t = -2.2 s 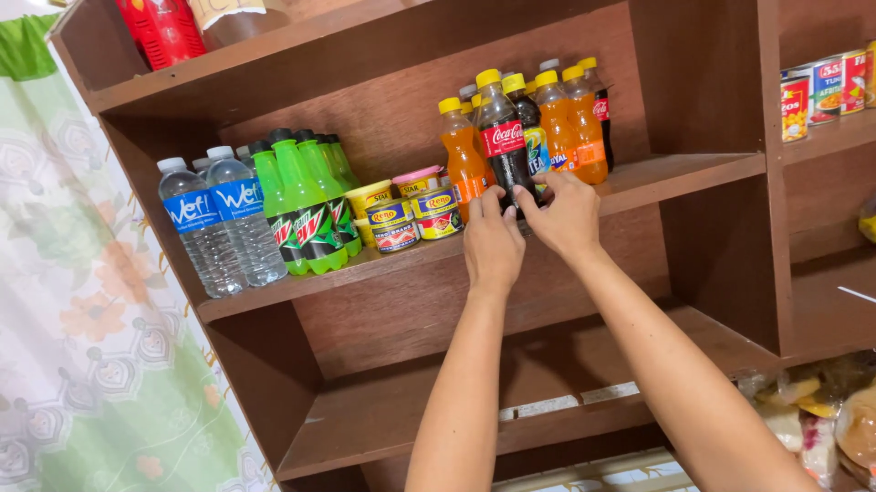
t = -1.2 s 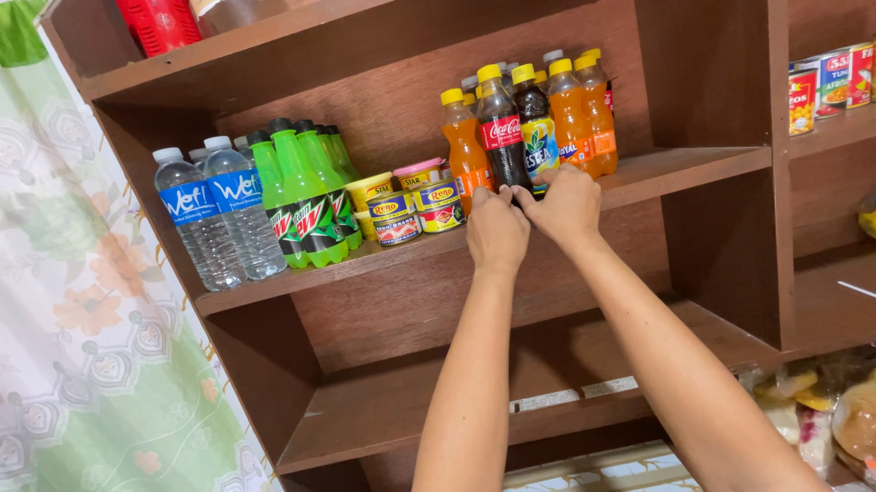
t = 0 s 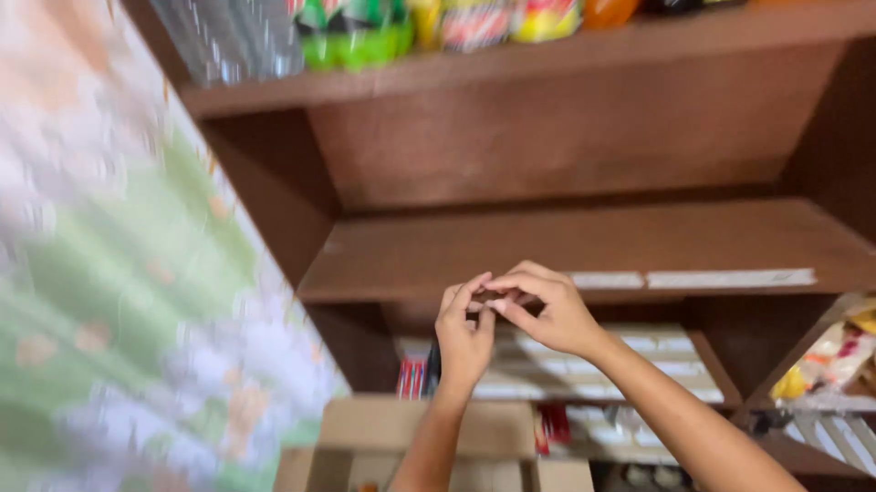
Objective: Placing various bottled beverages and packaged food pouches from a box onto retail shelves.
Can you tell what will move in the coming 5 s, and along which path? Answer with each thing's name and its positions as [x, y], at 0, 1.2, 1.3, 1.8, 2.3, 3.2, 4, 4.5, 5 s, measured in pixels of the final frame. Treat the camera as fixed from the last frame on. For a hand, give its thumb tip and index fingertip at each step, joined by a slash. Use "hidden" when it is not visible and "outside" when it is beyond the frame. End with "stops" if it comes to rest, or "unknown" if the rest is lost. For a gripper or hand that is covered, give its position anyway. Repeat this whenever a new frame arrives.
Nestea bottle with green cap: hidden outside outside outside outside [480, 437] [596, 149] outside outside
left hand: [489, 301]/[487, 273] outside outside outside outside [496, 464]/[496, 453] [585, 212]/[590, 169] outside outside
right hand: [498, 305]/[490, 287] outside outside outside outside [504, 480]/[505, 469] [600, 242]/[590, 178] [637, 3]/outside outside

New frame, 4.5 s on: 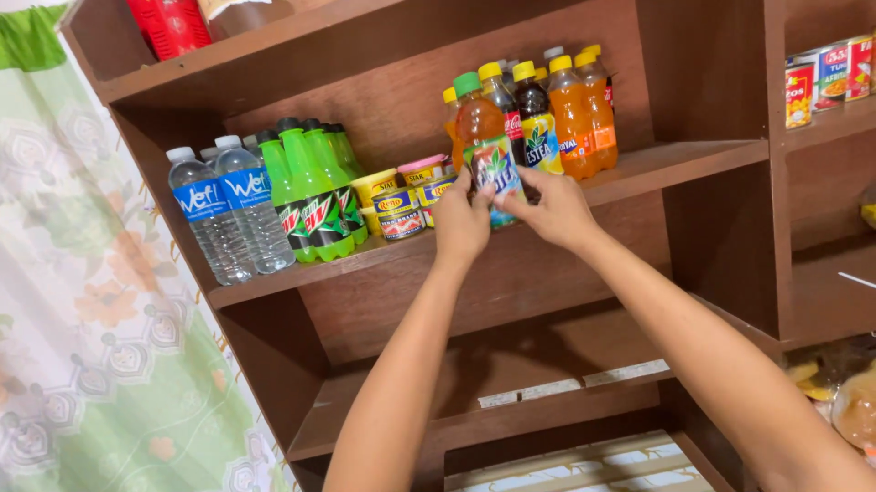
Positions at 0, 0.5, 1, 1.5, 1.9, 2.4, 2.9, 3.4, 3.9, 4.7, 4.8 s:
Coca-Cola bottle with yellow cap: [511, 123] [511, 123] [511, 123] [511, 123] [502, 128] [505, 129] [503, 130] [492, 144] stops
Nestea bottle with green cap: [487, 152] [481, 139] [482, 141] [475, 147] [476, 146] [472, 149] [470, 152] [470, 163] stops
left hand: [488, 185]/[475, 164] [479, 174]/[461, 149] [484, 196]/[477, 181] [486, 200]/[475, 175] [486, 196]/[468, 178] [482, 210]/[475, 190] [485, 213]/[479, 194] [484, 241]/[478, 219] outside outside outside
right hand: [499, 202]/[505, 180] [493, 181]/[506, 149] [489, 189]/[508, 154] [490, 190]/[509, 159] [493, 192]/[495, 164] [487, 196]/[490, 181] [489, 196]/[490, 185] [493, 197]/[497, 178] outside outside outside

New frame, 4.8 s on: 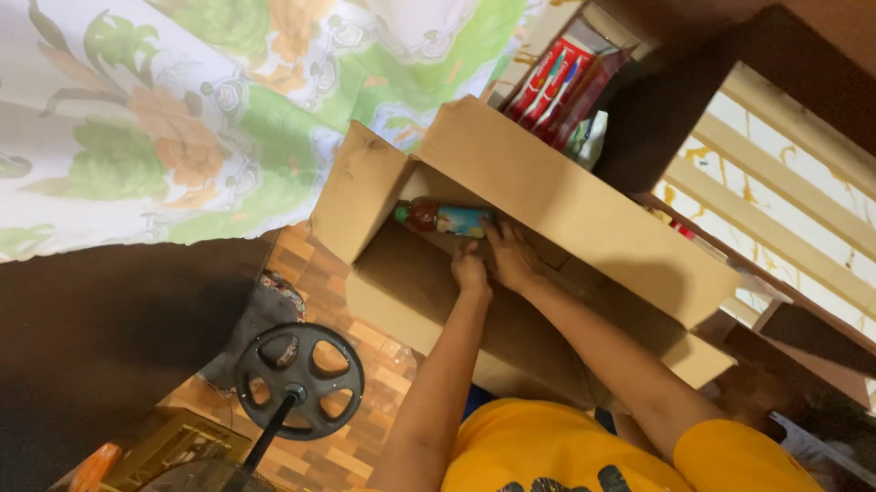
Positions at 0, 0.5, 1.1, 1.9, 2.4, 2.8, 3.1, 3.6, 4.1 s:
Nestea bottle with green cap: [446, 219] [448, 232] [483, 256] hidden hidden hidden hidden hidden hidden
left hand: [473, 255]/[465, 237] [452, 263]/[449, 250] [475, 255]/[487, 251] outside unknown
right hand: [491, 265]/[481, 218] [474, 262]/[476, 231] [505, 260]/[499, 265] outside unknown

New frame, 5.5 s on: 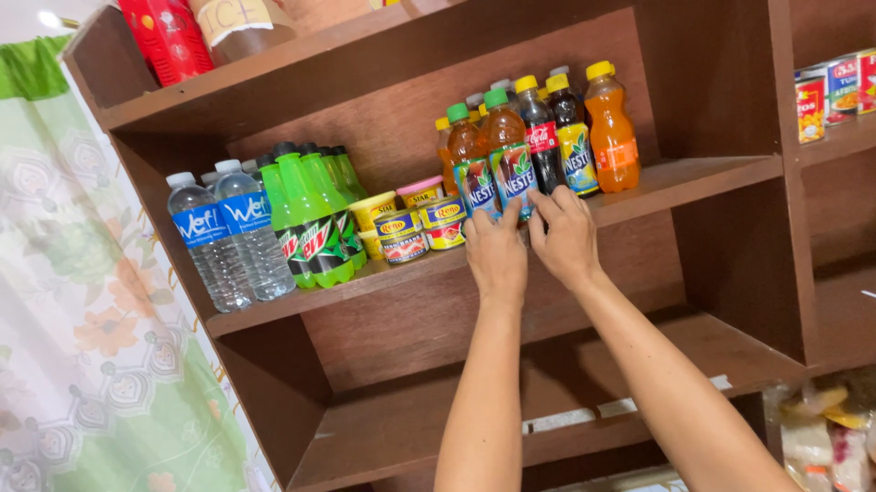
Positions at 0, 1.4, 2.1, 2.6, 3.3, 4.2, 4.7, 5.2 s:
left hand: [513, 227]/[518, 198] outside outside outside outside outside outside outside
right hand: [534, 215]/[531, 194] outside outside outside outside outside outside outside

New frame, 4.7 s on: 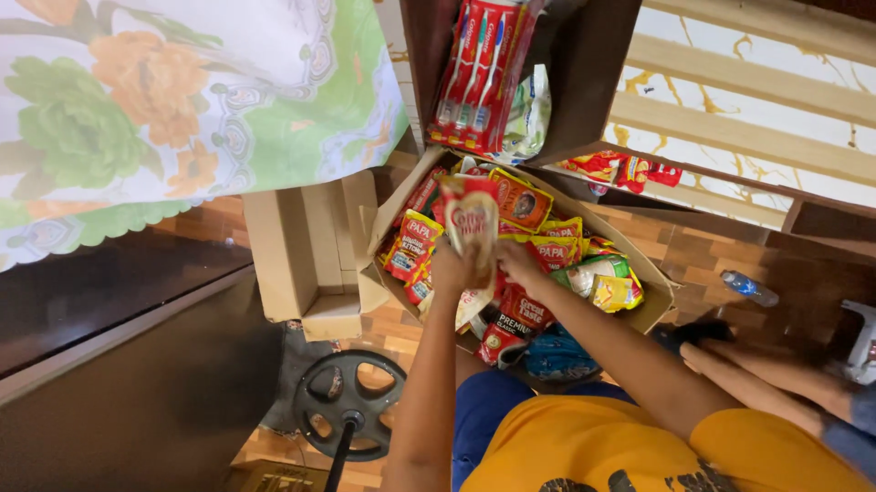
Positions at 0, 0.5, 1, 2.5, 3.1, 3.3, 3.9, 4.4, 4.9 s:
Coffee mate pouch: [469, 227] [462, 203] [450, 213] hidden hidden hidden hidden hidden hidden
left hand: [476, 244]/[449, 240] [459, 244]/[455, 240] [478, 246]/[446, 239] outside unknown
right hand: [492, 253]/[492, 245] [501, 227]/[509, 211] [488, 238]/[502, 208] unknown

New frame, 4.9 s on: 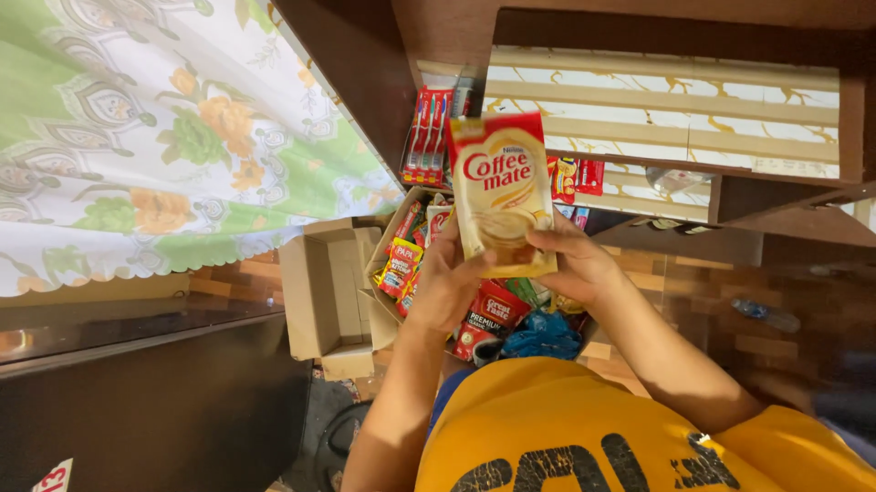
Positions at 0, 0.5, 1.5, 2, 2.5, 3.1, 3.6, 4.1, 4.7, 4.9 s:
Coffee mate pouch: [502, 191] [502, 206] [521, 254] [527, 270] [516, 220] [547, 58] outside outside outside outside
left hand: [496, 255]/[488, 201] [491, 264]/[491, 216] [486, 228]/[488, 216] [494, 234]/[496, 249] [528, 257]/[495, 221] [543, 167]/[517, 79] outside outside outside outside
right hand: [528, 245]/[512, 202] [529, 264]/[505, 217] [547, 227]/[528, 224] [564, 208]/[526, 214] [529, 250]/[518, 234] [573, 182]/[604, 76] outside outside outside outside

